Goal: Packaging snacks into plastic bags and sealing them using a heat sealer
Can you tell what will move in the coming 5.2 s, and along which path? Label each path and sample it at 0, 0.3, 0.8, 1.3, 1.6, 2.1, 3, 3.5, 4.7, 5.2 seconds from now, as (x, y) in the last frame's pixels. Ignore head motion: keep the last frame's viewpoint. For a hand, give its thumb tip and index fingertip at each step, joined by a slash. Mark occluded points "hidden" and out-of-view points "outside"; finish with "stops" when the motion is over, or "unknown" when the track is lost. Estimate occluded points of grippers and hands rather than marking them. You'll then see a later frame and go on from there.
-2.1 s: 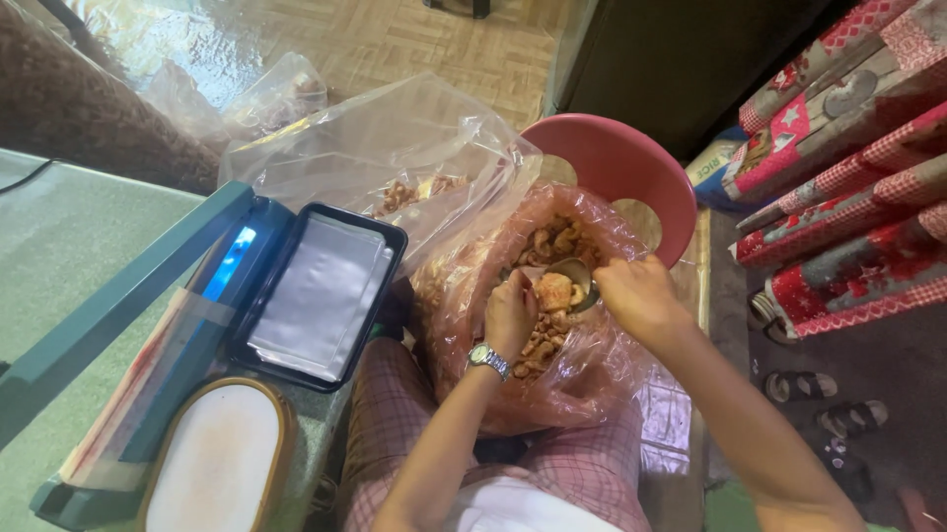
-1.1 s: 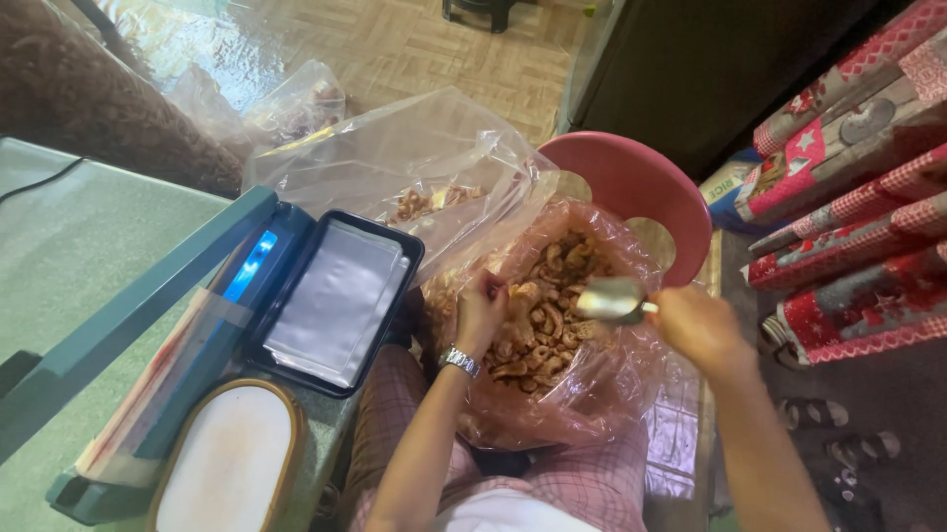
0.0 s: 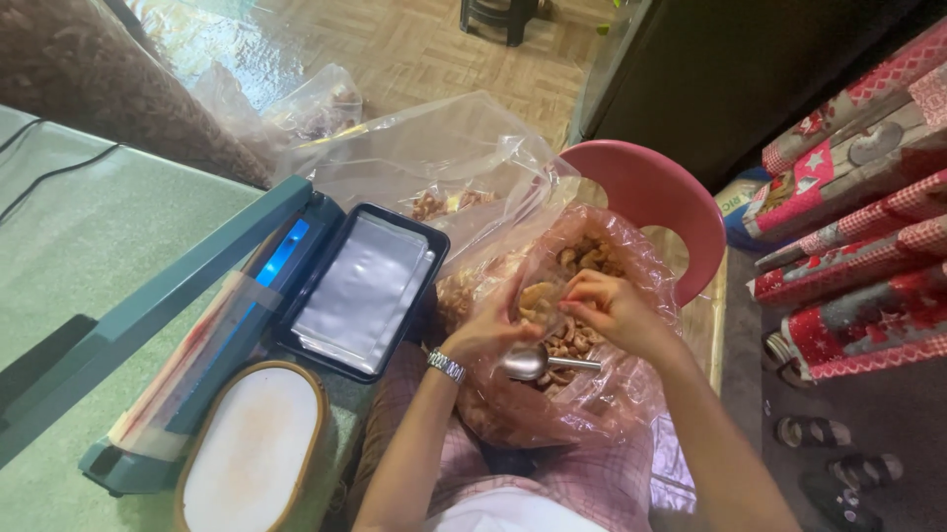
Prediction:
small clear snack bag: (540, 303) (534, 319) (533, 298) (524, 314) (520, 309) (496, 314) (206, 373) (200, 419) (121, 498) (227, 451)
left hand: (554, 343)/(534, 272) (543, 389)/(543, 322) (507, 328)/(500, 268) (513, 326)/(500, 270) (506, 343)/(498, 273) (489, 351)/(470, 274) (192, 439)/(201, 348) (247, 430)/(158, 396) (117, 459)/(127, 465) (174, 425)/(164, 433)
right hand: (564, 312)/(570, 321) (570, 279)/(570, 295) (562, 304)/(557, 301) (545, 334)/(542, 325) (561, 310)/(549, 304) (490, 384)/(517, 279) (264, 452)/(256, 313) (267, 371)/(245, 332) (189, 415)/(191, 413) (227, 371)/(234, 368)

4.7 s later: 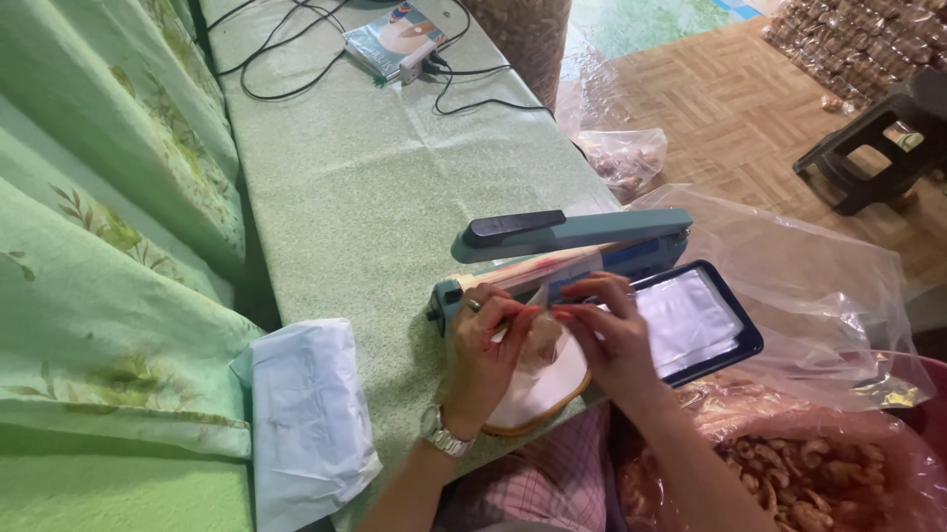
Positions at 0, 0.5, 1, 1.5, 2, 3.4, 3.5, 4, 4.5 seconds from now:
left hand: (532, 310)/(524, 317) (495, 306)/(484, 306) (482, 280)/(468, 278) (474, 293)/(480, 285) (480, 285)/(491, 283) (477, 261)/(488, 259) (481, 261)/(482, 259) (491, 235)/(477, 236) (488, 231)/(473, 248)
right hand: (563, 316)/(563, 315) (553, 302)/(558, 303) (532, 272)/(536, 272) (545, 273)/(541, 268) (490, 171)/(486, 146) (449, 223)/(460, 181) (454, 217)/(463, 176) (529, 225)/(522, 211) (518, 304)/(521, 307)

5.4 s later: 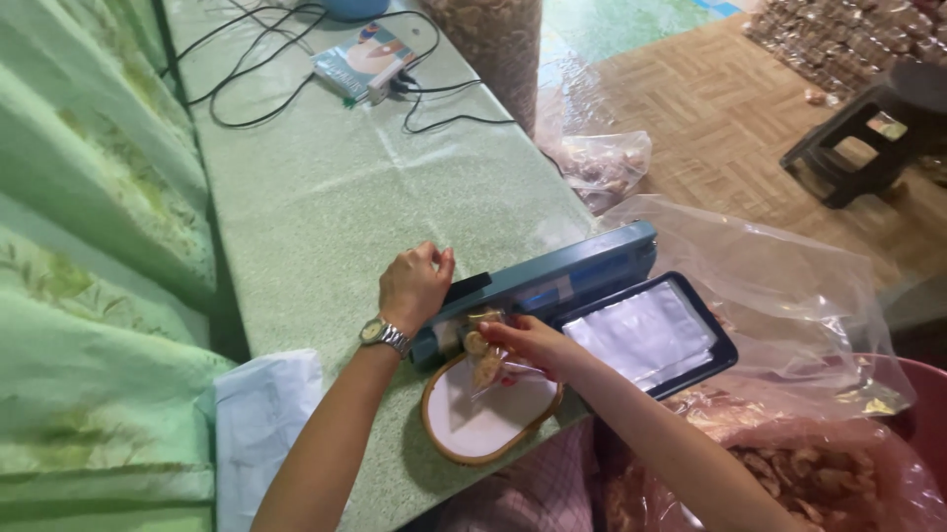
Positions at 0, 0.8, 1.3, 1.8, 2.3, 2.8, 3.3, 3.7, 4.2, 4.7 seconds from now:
metal scoop: hidden hidden (788, 528) (788, 528) (788, 528) (788, 528) (788, 528) (710, 511) (798, 500) (769, 514)
small clear snack bag: (490, 355) (508, 351) (568, 398) (693, 301) stops
small clear snack bag: hidden hidden hidden hidden (654, 332) (632, 346) (690, 388) (667, 475) (631, 479) (629, 478)
left hand: (450, 252)/(438, 268) (497, 182)/(480, 146) (591, 415)/(566, 336) (620, 388)/(612, 336) (619, 367)/(615, 333) (579, 364)/(602, 340) (668, 398)/(668, 397) (681, 504)/(665, 491) (642, 494)/(627, 482) (632, 476)/(632, 473)
right hand: (476, 325)/(486, 331) (508, 368)/(505, 339) (607, 437)/(630, 389) (773, 360)/(868, 338) (601, 378)/(612, 361) (623, 358)/(620, 354) (800, 425)/(799, 407) outside outside/(800, 521) (759, 527)/(756, 518)

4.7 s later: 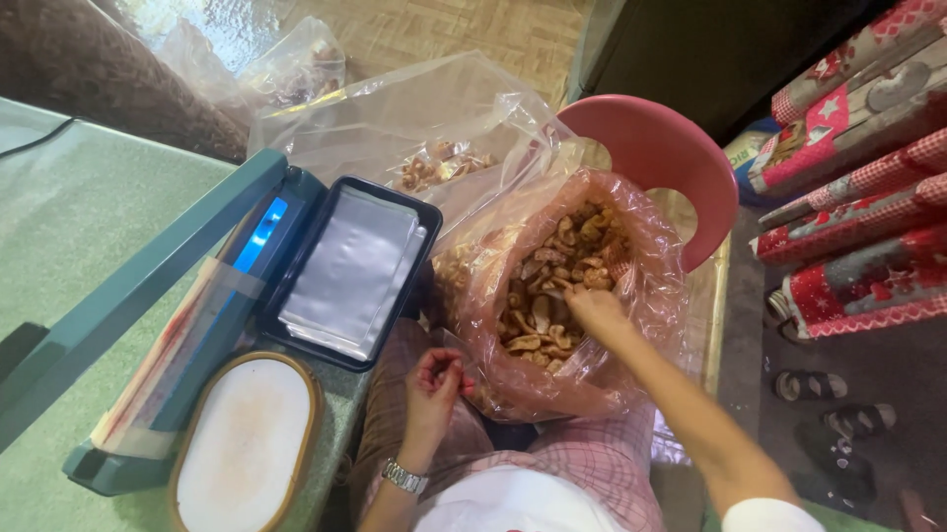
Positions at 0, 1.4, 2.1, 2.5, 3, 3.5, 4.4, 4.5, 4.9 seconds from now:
metal scoop: (559, 300) (541, 332) (571, 305) (599, 304) (657, 303) (653, 303) (718, 318) (675, 338) (620, 380)
small clear snack bag: (459, 364) (464, 343) (479, 310) (528, 290) (563, 289) (579, 292) (552, 294) stops
left hand: (459, 361)/(459, 357) (473, 356)/(477, 352) (484, 328)/(488, 326) (525, 290)/(528, 285) (556, 285)/(560, 278) (568, 285)/(568, 282) (537, 279)/(537, 274) stops
right hand: (577, 301)/(574, 295) (573, 337)/(562, 324) (595, 328)/(587, 321) (622, 323)/(620, 301) (661, 305)/(659, 292) (645, 293)/(644, 286) (686, 293)/(674, 302) (653, 315)/(647, 318) (555, 330)/(570, 279)

